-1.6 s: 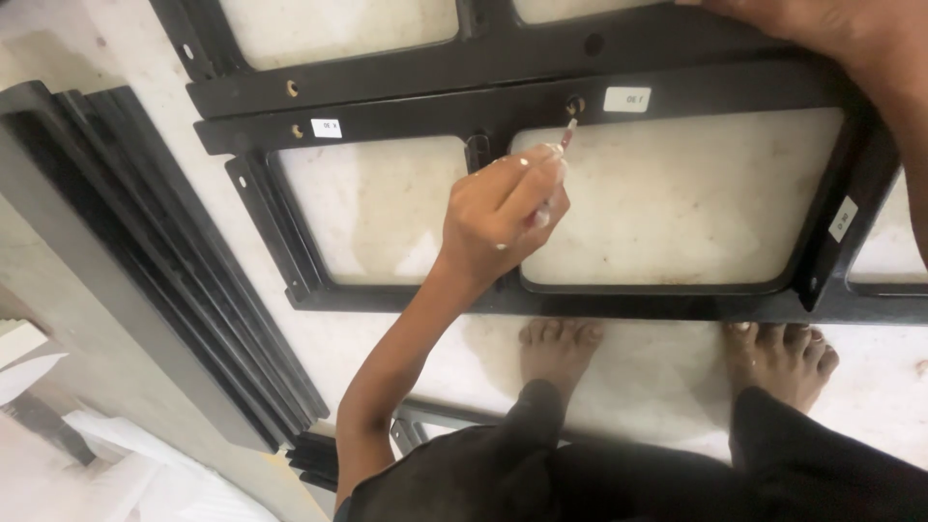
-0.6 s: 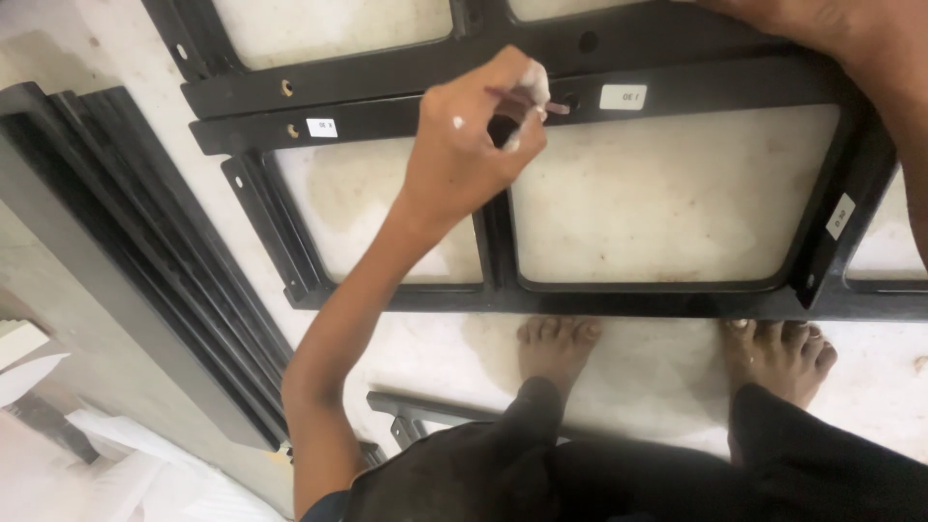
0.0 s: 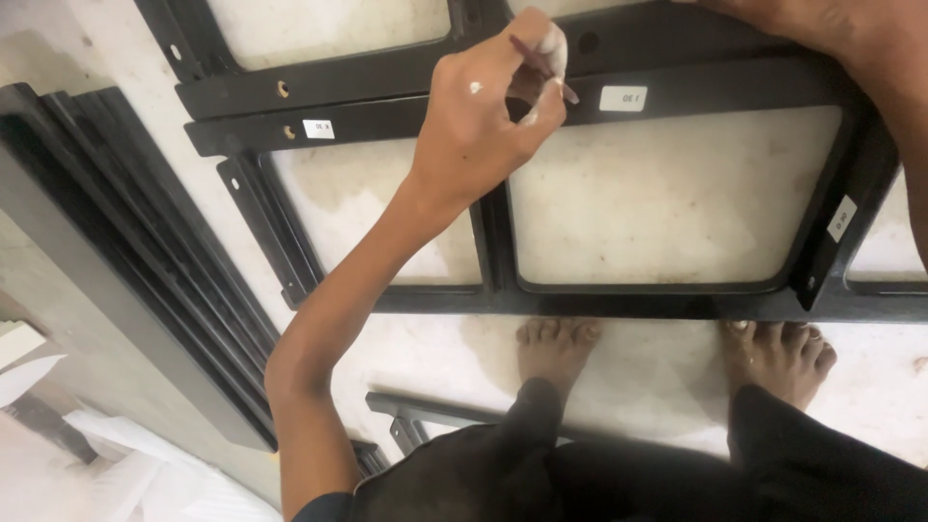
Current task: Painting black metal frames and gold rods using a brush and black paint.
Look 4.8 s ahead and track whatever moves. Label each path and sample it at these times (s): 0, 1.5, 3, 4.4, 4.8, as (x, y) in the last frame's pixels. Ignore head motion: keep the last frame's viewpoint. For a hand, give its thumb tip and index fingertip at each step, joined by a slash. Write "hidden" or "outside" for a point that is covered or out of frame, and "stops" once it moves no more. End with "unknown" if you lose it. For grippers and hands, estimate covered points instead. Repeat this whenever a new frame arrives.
thin maroon paintbrush: (542, 70) (490, 118) (536, 273) (225, 263) (199, 203)
red paper cup of black paint: hidden hidden (582, 245) (350, 245) (363, 234)
left hand: (560, 83)/(549, 70) (505, 124)/(499, 107) (544, 278)/(542, 272) (207, 268)/(201, 267) (198, 201)/(196, 196)
right hand: (728, 322)/(769, 327) (736, 317)/(761, 307) (570, 277)/(585, 208) (371, 282)/(328, 205) (365, 264)/(348, 191)

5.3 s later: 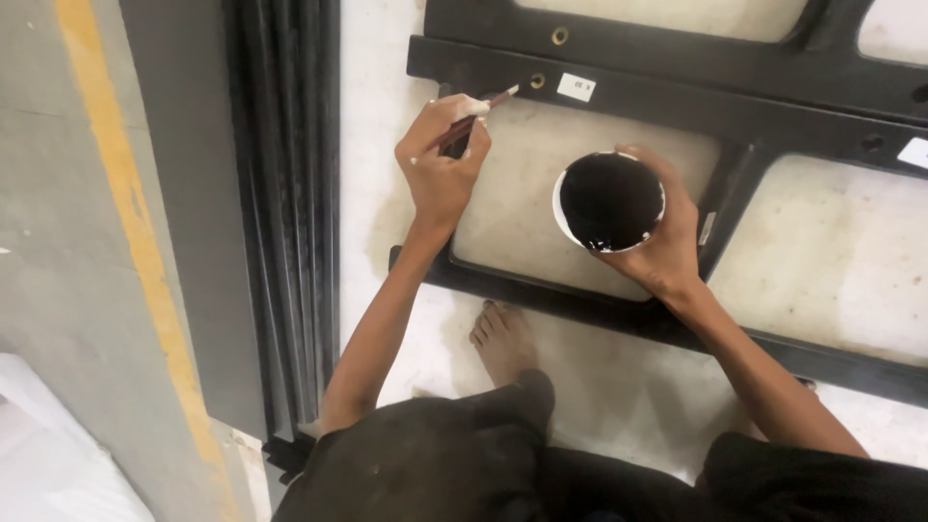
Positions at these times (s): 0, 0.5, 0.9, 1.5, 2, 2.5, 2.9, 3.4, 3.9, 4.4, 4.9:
thin maroon paintbrush: (476, 113) (491, 103) (498, 72) (529, 80) (526, 62) (523, 45) (542, 189) (566, 200) (528, 163) (487, 55) (502, 43)
left hand: (478, 122)/(479, 106) (489, 111)/(492, 95) (512, 78)/(516, 62) (540, 81)/(548, 71) (553, 86)/(561, 76) (524, 47)/(520, 35) (559, 194)/(552, 175) (579, 208)/(573, 192) (532, 163)/(521, 150) (494, 55)/(485, 49) (503, 46)/(499, 38)

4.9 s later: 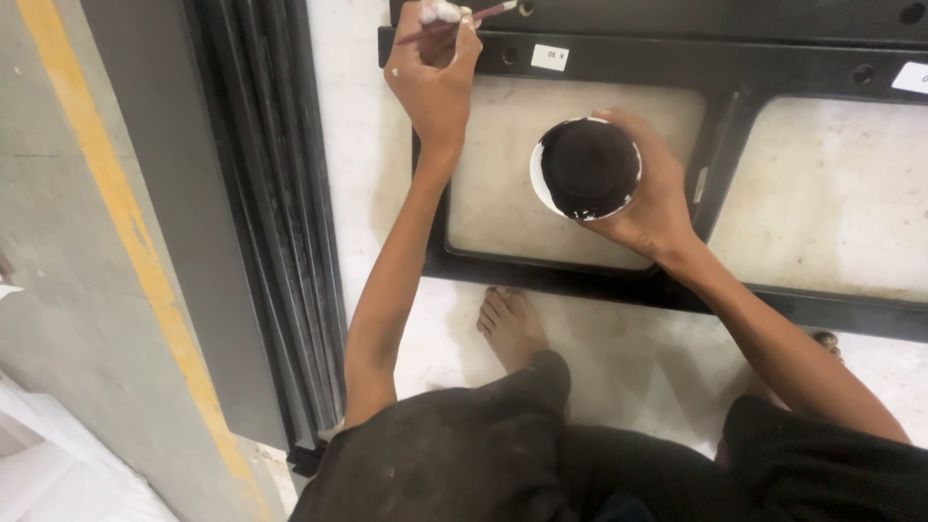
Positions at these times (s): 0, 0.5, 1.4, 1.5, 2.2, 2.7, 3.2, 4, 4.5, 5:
thin maroon paintbrush: (464, 19) (481, 3) (506, 25) (507, 22) (453, 67) (490, 197) (556, 204) outside hidden hidden
red paper cup of black paint: (586, 168) (588, 168) (585, 171) (586, 170) (587, 165) (596, 169) (645, 236) (870, 241) hidden hidden
left hand: (467, 22)/(461, 15) (486, 3)/outside (521, 15)/(511, 6) (522, 8)/(511, 3) (453, 77)/(445, 57) (488, 198)/(494, 190) (696, 341)/(650, 230) outside unknown
right hand: (565, 212)/(602, 116) (568, 208)/(603, 115) (571, 210)/(603, 114) (571, 210)/(604, 114) (571, 207)/(607, 111) (573, 212)/(615, 115) (602, 283)/(679, 176) (818, 344)/outside unknown

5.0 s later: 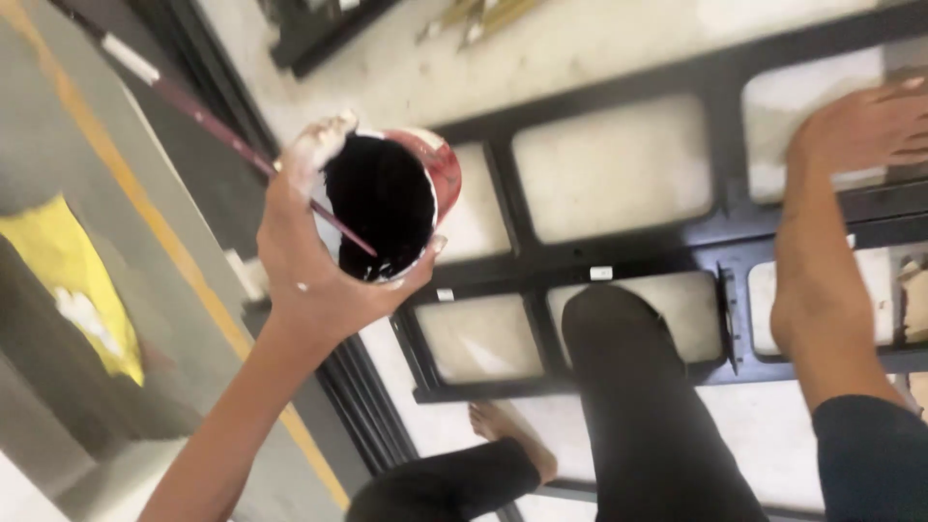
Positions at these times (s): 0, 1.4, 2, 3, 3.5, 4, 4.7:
thin maroon paintbrush: (203, 119) hidden outside outside outside outside outside
red paper cup of black paint: (384, 200) outside outside outside stops
black ladder-like metal frame with white labels: hidden outside outside hidden hidden outside (895, 238)
left hand: (434, 229)/(317, 136) outside outside unknown
right hand: (899, 89)/outside outside outside outside outside outside outside

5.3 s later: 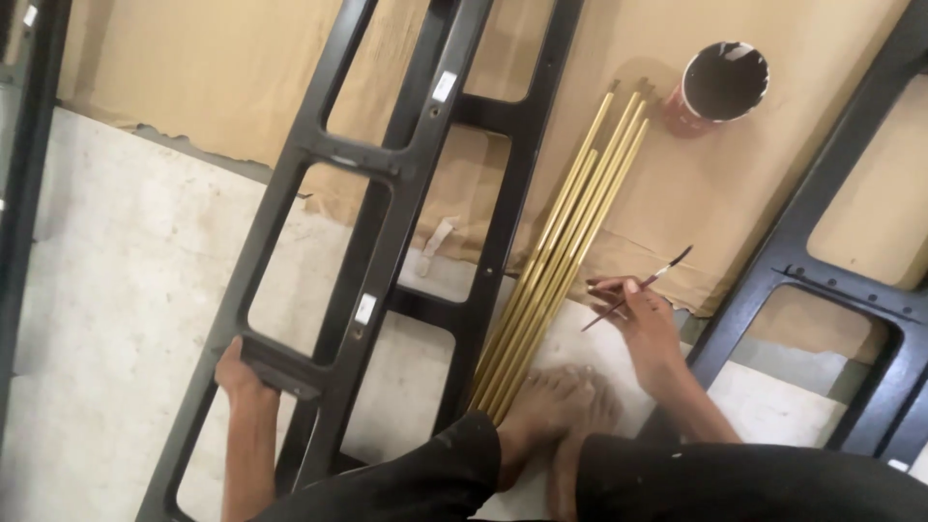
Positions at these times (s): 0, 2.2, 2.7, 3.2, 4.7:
thin maroon paintbrush: (638, 287) (672, 322) (679, 332) hidden (688, 313)
black ladder-like metal frame with white labels: (287, 362) (210, 199) stops
black ladder-like metal frame: (432, 312) (432, 312) (432, 312) hidden (381, 303)
right hand: (632, 281)/(605, 289) (668, 311)/(632, 320) (674, 321)/(637, 323) (710, 334)/(672, 332) (691, 304)/(653, 307)

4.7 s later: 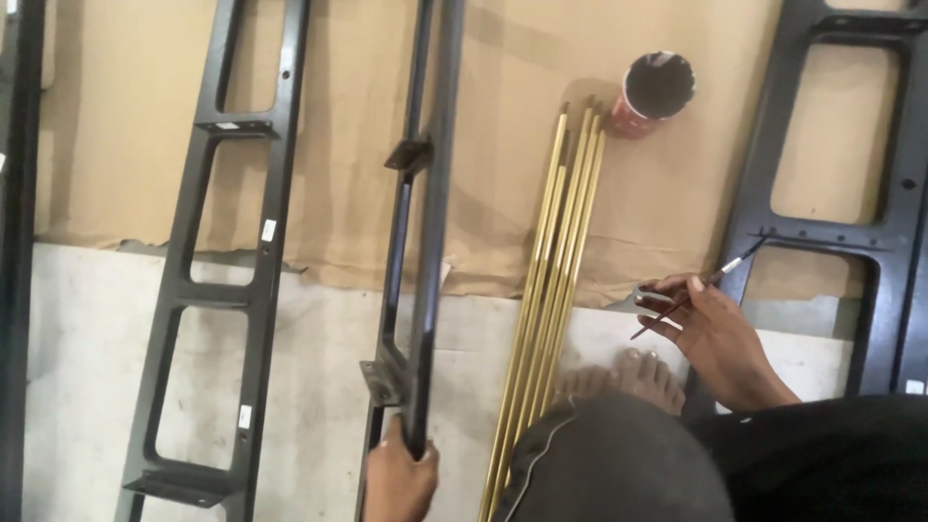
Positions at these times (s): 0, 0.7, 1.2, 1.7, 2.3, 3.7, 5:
thin maroon paintbrush: (699, 289) (718, 301) (729, 304) (734, 296) (747, 296) (640, 248) (529, 295)
black ladder-like metal frame with white labels: (215, 296) (215, 296) (215, 296) (230, 314) (227, 332) (282, 356) (281, 327)
black ladder-like metal frame: (403, 355) (420, 359) (430, 353) stops
left hand: (430, 443)/(409, 425) (497, 392)/(457, 391) (321, 400)/(254, 407) (287, 401)/(265, 396) (287, 425)/(268, 421) (344, 370)/(330, 364) (524, 304)/(524, 281)
right hand: (699, 280)/(665, 291) (720, 291)/(690, 298) (736, 289)/(705, 296) (735, 283)/(703, 290) (752, 283)/(715, 291) (635, 246)/(616, 272) (541, 298)/(551, 320)

